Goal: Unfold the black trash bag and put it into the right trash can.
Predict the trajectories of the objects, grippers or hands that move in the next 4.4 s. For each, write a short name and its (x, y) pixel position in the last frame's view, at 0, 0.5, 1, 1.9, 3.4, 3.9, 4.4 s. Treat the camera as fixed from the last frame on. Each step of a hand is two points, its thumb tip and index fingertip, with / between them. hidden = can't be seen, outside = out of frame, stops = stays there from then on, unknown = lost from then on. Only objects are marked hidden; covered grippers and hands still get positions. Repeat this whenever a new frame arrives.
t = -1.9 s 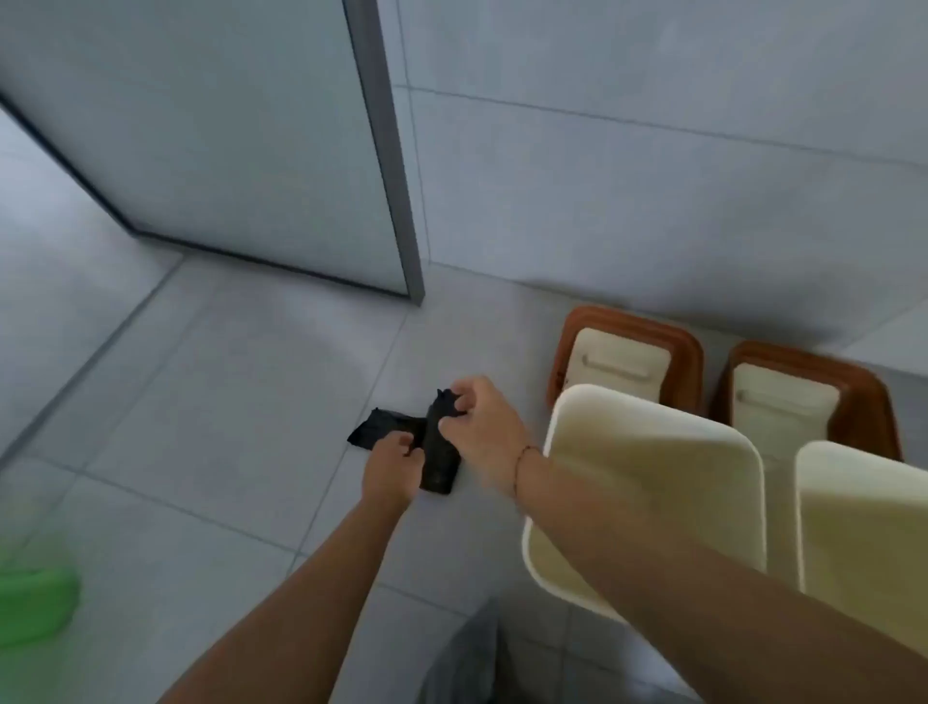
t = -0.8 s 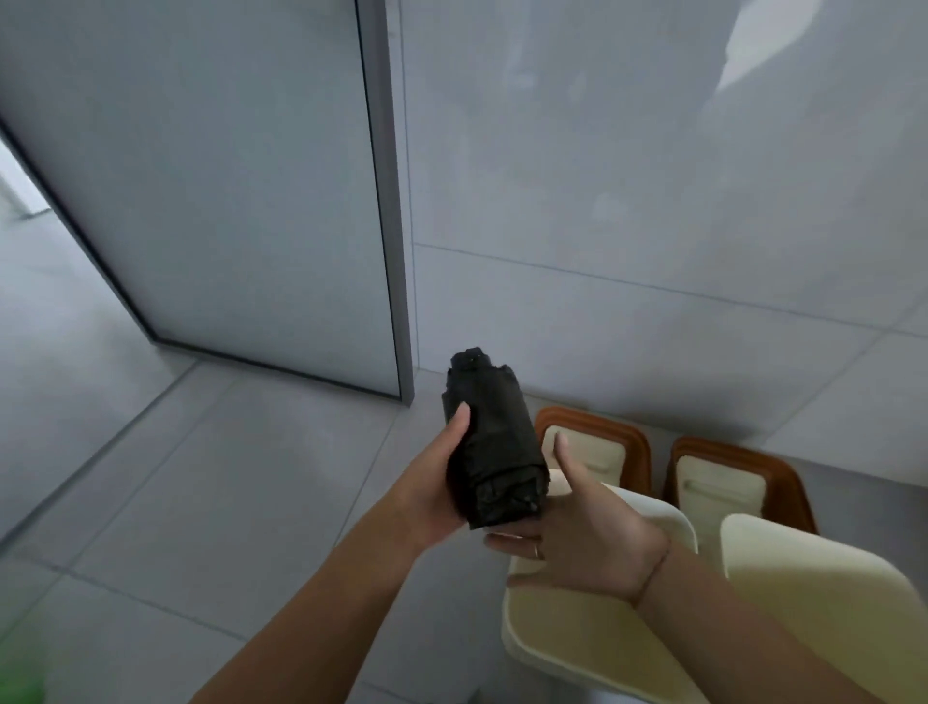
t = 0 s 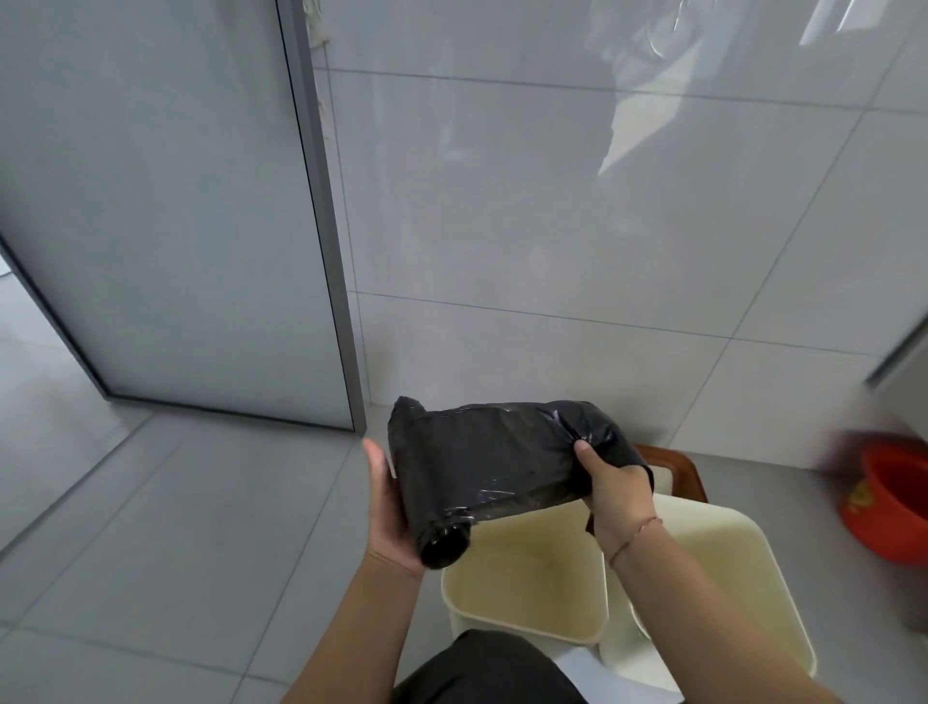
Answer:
roll of black trash bags: (425, 483) (391, 498) (391, 522) (410, 557) stops
black trash bag: (529, 454) (548, 458) (594, 475) (541, 474) (607, 493) (625, 481) (623, 465)
left hand: (382, 433)/(458, 422) (372, 463)/(416, 447) (398, 513)/(394, 509) (427, 449)/(425, 451) (595, 448)/(612, 440) (567, 395)/(577, 392) (611, 412)/(613, 398)
right hand: (570, 438)/(567, 448) (666, 432)/(666, 440) (645, 426)/(633, 407) (565, 425)/(549, 424) (672, 416)/(676, 426) (774, 406)/(760, 416) (701, 426)/(680, 457)

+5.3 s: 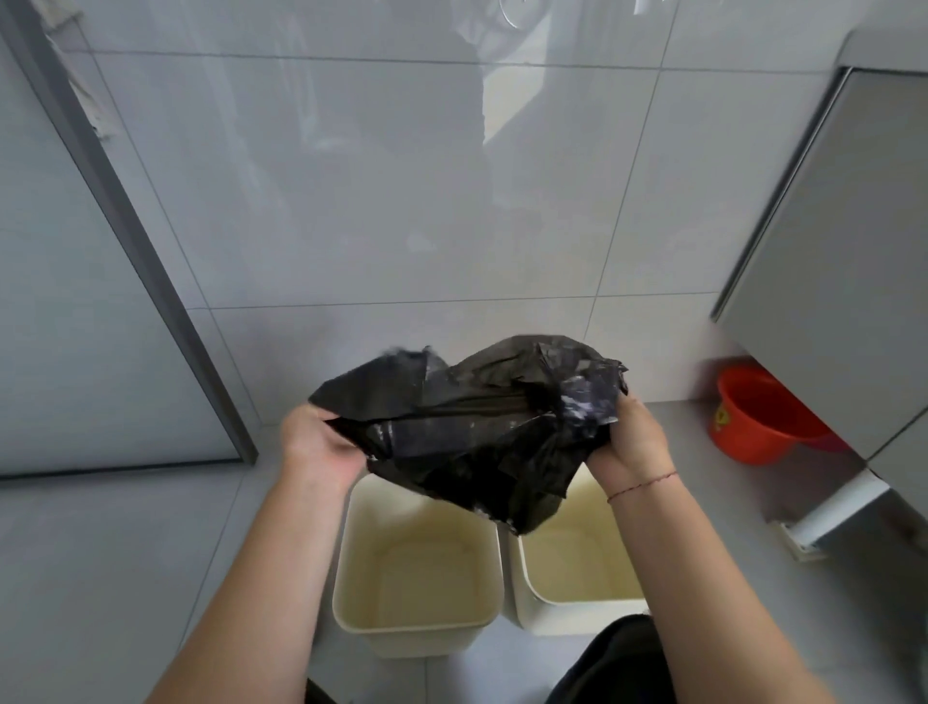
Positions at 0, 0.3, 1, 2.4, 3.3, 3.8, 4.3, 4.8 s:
black trash bag: (486, 428) (518, 471) (516, 448) (601, 504) (601, 518) (603, 525) (587, 521) (588, 516)
left hand: (351, 399)/(369, 369) (295, 357)/(335, 383) (508, 412)/(534, 435) (560, 441)/(562, 443) (525, 508)/(500, 467) (541, 457)/(531, 459) (544, 464)/(530, 470) (508, 439)/(502, 449)
right hand: (588, 379)/(572, 364) (629, 363)/(606, 345) (514, 409)/(498, 434) (678, 445)/(671, 451) (666, 491)/(663, 503) (694, 496)/(673, 503) (605, 469)/(633, 420) (639, 452)/(640, 459)

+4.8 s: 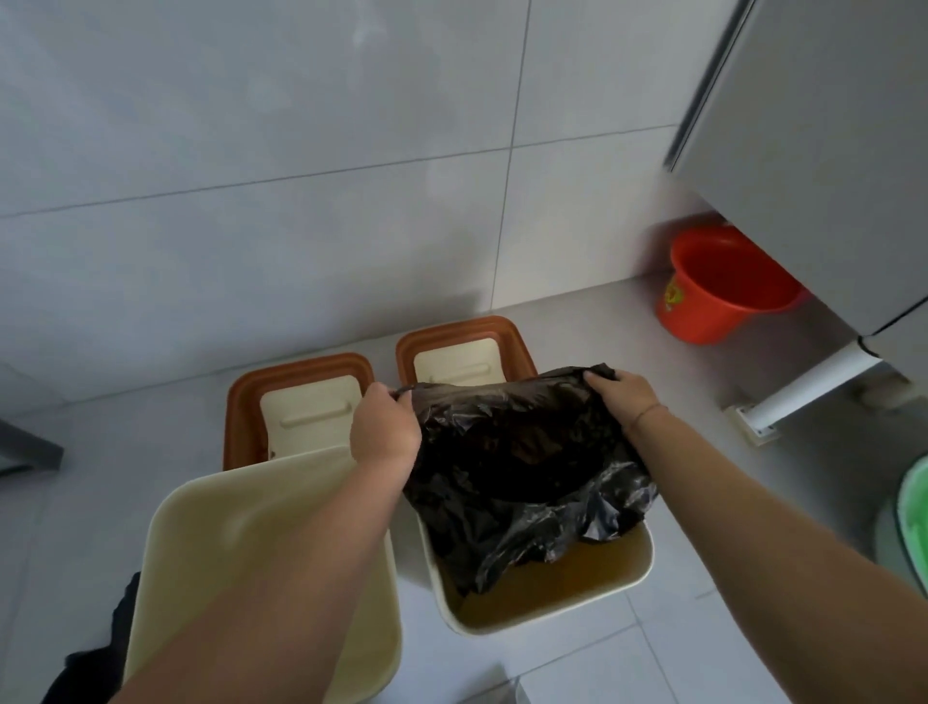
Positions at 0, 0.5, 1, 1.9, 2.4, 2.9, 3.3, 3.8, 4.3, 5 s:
black trash bag: (522, 472) (528, 499) (514, 492) (513, 480) (508, 472) (512, 472) (512, 473) (509, 474) (528, 483) (519, 483)
left hand: (401, 387)/(395, 400) (382, 453)/(401, 423) (449, 514)/(389, 482) (445, 548)/(438, 563) (434, 574)/(455, 578) (442, 596)/(445, 568) (442, 589)/(445, 570) (443, 518)/(432, 444) (429, 465)/(437, 389) (494, 531)/(489, 518)
right hand: (582, 373)/(584, 379) (596, 450)/(589, 483) (628, 539)/(625, 556) (639, 511)/(659, 546) (641, 527)/(627, 531) (628, 532)/(624, 531) (604, 546)/(610, 549) (586, 485)/(577, 436) (501, 532)/(481, 484) (540, 537)/(532, 521)

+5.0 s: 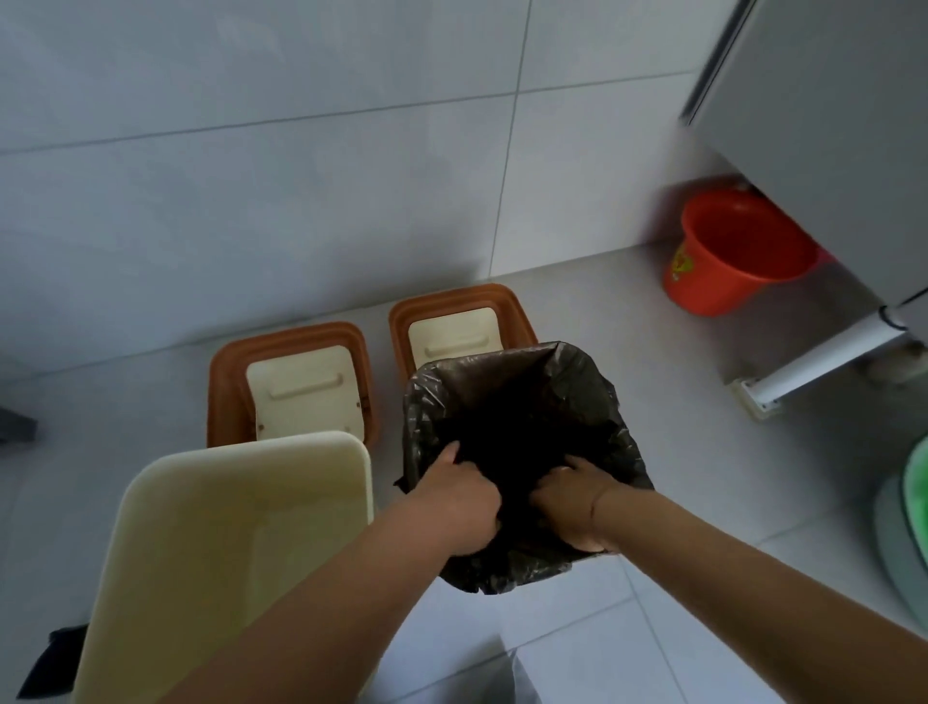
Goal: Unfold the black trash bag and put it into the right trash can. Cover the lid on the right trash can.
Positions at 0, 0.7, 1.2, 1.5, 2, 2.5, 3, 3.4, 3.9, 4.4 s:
black trash bag: (519, 457) (526, 501) (534, 516) (534, 516) (534, 516) (534, 516) (534, 516) (534, 516) (503, 537) (390, 524)
brown and cream swing lid: (461, 332) (461, 332) (461, 332) (468, 346) (517, 241) (566, 395) (544, 497) (534, 458) (559, 430) (579, 405)
cream plastic trash can: (522, 467) (522, 467) (522, 467) (522, 467) (522, 467) (522, 467) (522, 467) (522, 467) (544, 528) (534, 495)
left hand: (495, 509)/(489, 495) (404, 423)/(426, 388) (415, 342)/(402, 346) (409, 353)/(423, 355) (387, 279)/(399, 250) (430, 454)/(444, 408) (427, 539)/(444, 516) (430, 517)/(433, 485) (452, 478)/(463, 458) (63, 483)/(71, 485)
right hand: (543, 515)/(534, 498) (598, 447)/(597, 377) (538, 327)/(544, 337) (535, 338)/(528, 343) (610, 254)/(592, 254) (658, 412)/(636, 371) (633, 455)/(610, 423) (650, 454)/(615, 416) (667, 439)/(642, 417) (354, 356)/(318, 335)

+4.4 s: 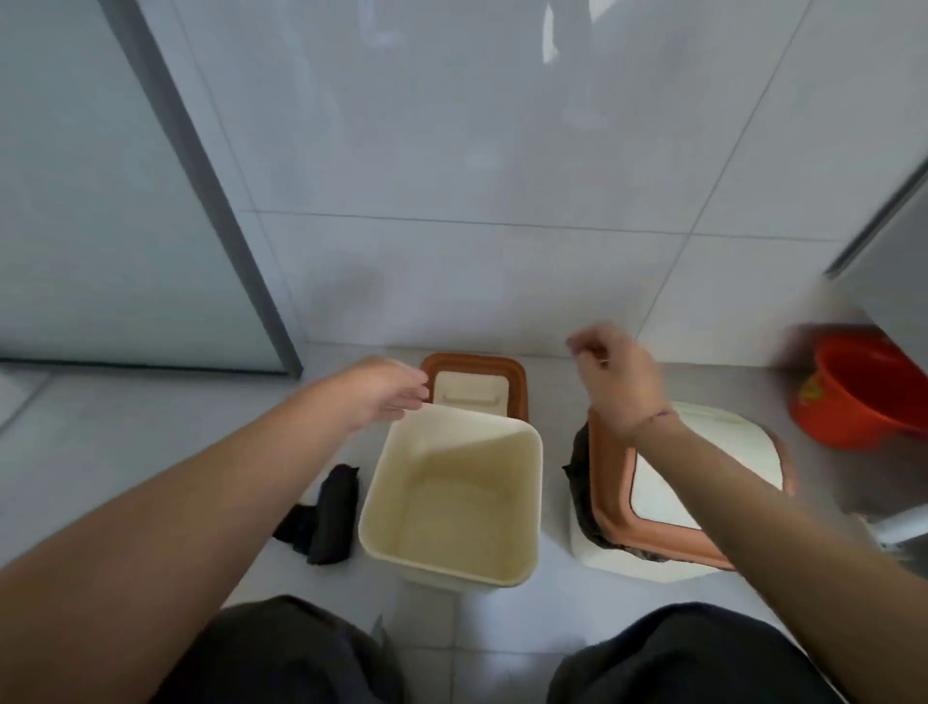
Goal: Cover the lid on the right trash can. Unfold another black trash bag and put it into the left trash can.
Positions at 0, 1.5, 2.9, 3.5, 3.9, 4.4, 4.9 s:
roll of black trash bags: (335, 514) (270, 360) (333, 434) (287, 462) (308, 484) (331, 518) (316, 535)
black trash bag: hidden hidden (425, 366) (419, 387) (441, 383) (445, 392) (430, 388)
left hand: (421, 382)/(431, 382) (285, 329)/(319, 333) (277, 351)/(373, 346) (291, 402)/(340, 400) (320, 464)/(319, 464) (325, 500)/(310, 492) (377, 276)/(450, 331)
right hand: (589, 354)/(569, 341) (314, 348)/(283, 381) (473, 336)/(461, 336) (526, 333)/(519, 333) (507, 341)/(499, 340) (485, 361)/(471, 359) (436, 374)/(421, 358)

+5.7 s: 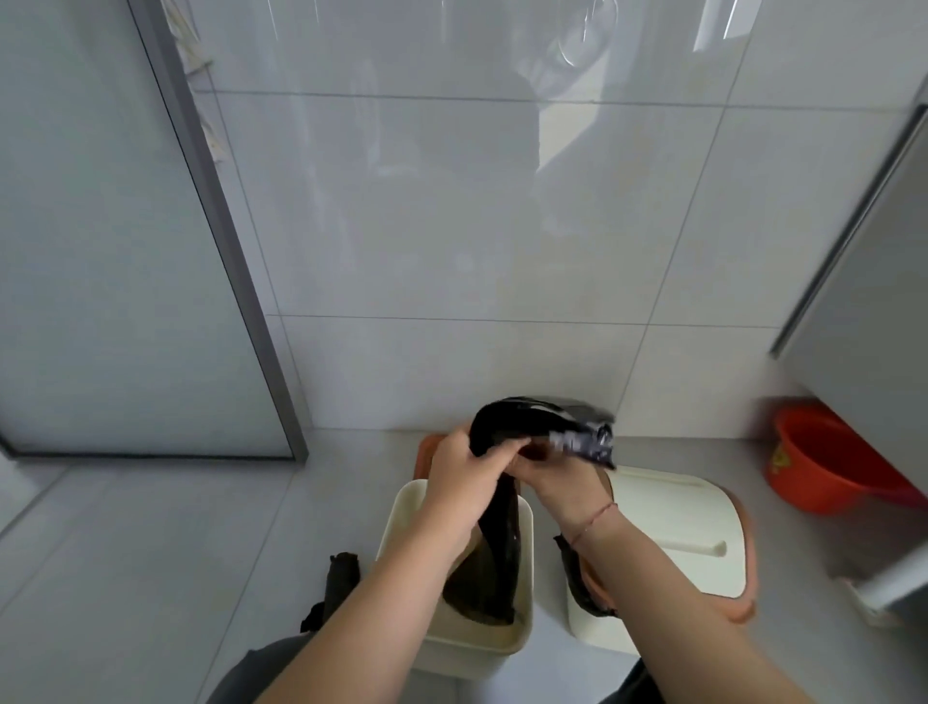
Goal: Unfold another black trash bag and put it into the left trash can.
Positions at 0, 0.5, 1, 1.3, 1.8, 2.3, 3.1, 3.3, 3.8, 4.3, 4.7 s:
black trash bag: (508, 486) (495, 471) (472, 449) (496, 488) (488, 506) (471, 533) (508, 459) (528, 458) (513, 505) (470, 526) (423, 546)
left hand: (522, 435)/(516, 435) (405, 392)/(415, 392) (475, 430)/(485, 429) (463, 483)/(493, 476) (504, 441)/(514, 473) (494, 426)/(495, 434) (403, 406)/(402, 416) (411, 463)/(406, 460) (508, 503)/(470, 386) (419, 411)/(425, 410) (439, 419)/(435, 435)
right hand: (482, 440)/(465, 424) (595, 407)/(598, 415) (525, 424)/(507, 455) (567, 402)/(564, 410) (525, 423)/(527, 398) (482, 461)/(488, 450) (646, 426)/(623, 424) (666, 404)/(649, 412) (538, 442)/(544, 440) (611, 463)/(603, 419) (469, 522)/(496, 484)

